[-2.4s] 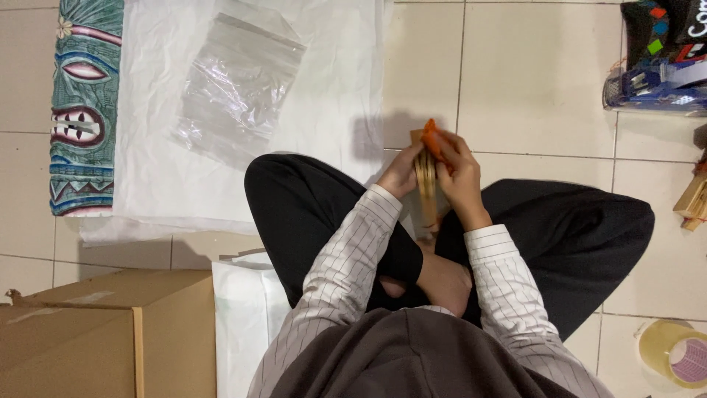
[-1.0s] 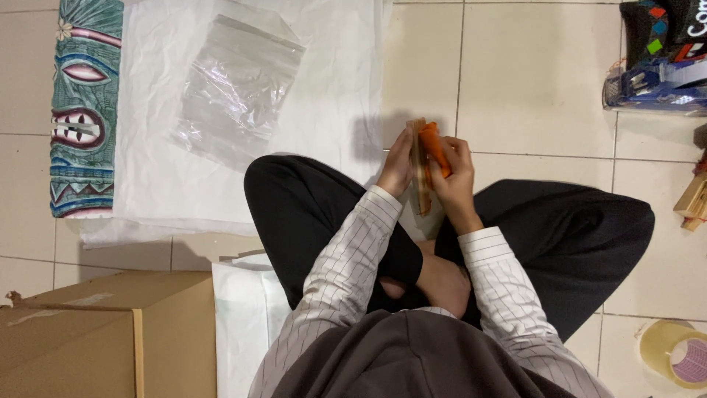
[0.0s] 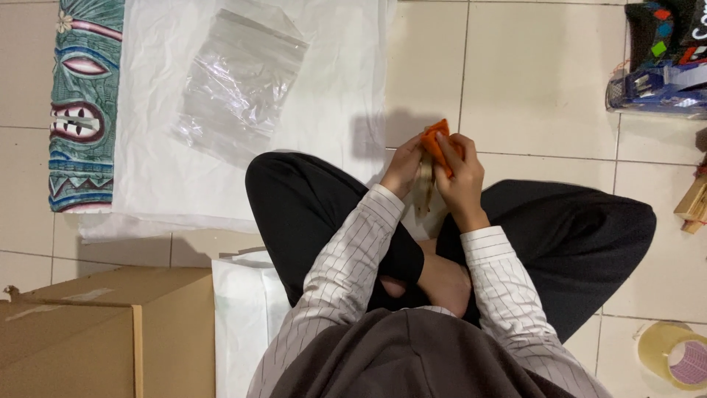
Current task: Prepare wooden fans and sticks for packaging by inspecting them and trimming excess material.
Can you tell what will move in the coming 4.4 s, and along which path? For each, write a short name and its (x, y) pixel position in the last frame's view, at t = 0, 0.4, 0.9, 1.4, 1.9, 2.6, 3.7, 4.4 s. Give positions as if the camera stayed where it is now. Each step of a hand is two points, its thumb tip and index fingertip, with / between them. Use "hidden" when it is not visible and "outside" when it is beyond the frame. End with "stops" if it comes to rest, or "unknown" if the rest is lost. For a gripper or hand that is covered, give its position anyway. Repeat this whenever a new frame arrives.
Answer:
folded wooden fan: (424, 177) (426, 177) (417, 159) (394, 145) (386, 145) (398, 144) (377, 144) (402, 138)
orange cloth: (439, 144) (451, 148) (434, 155) (423, 173) (448, 178) (433, 178) (442, 170) (451, 160)
left hand: (424, 135)/(431, 129) (432, 139)/(438, 137) (402, 122)/(412, 115) (370, 122)/(379, 119) (350, 128)/(356, 123) (373, 121)/(383, 118) (350, 124)/(364, 136) (380, 117)/(397, 119)
right hand: (442, 157)/(438, 137) (456, 154)/(453, 140) (440, 161)/(433, 145) (425, 177)/(418, 173) (449, 179)/(450, 177) (411, 185)/(420, 168) (442, 172)/(429, 159) (459, 163)/(444, 153)

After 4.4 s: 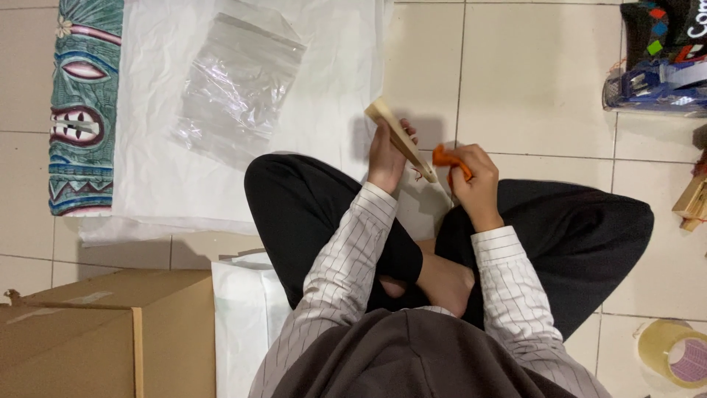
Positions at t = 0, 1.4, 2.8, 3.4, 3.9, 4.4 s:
folded wooden fan: (401, 139) (434, 153) (449, 157) (422, 147) (387, 132) (386, 131)
orange cloth: (451, 161) (489, 153) (480, 157) (449, 154) (410, 176) (431, 177)
left hand: (379, 119)/(396, 120) (446, 157)/(445, 142) (459, 169)/(454, 145) (420, 132)/(423, 129) (373, 122)/(388, 122) (373, 117)/(375, 116)
right hand: (458, 164)/(444, 154) (492, 147)/(486, 140) (473, 148)/(479, 136) (450, 156)/(460, 137) (415, 180)/(402, 170) (406, 190)/(421, 162)

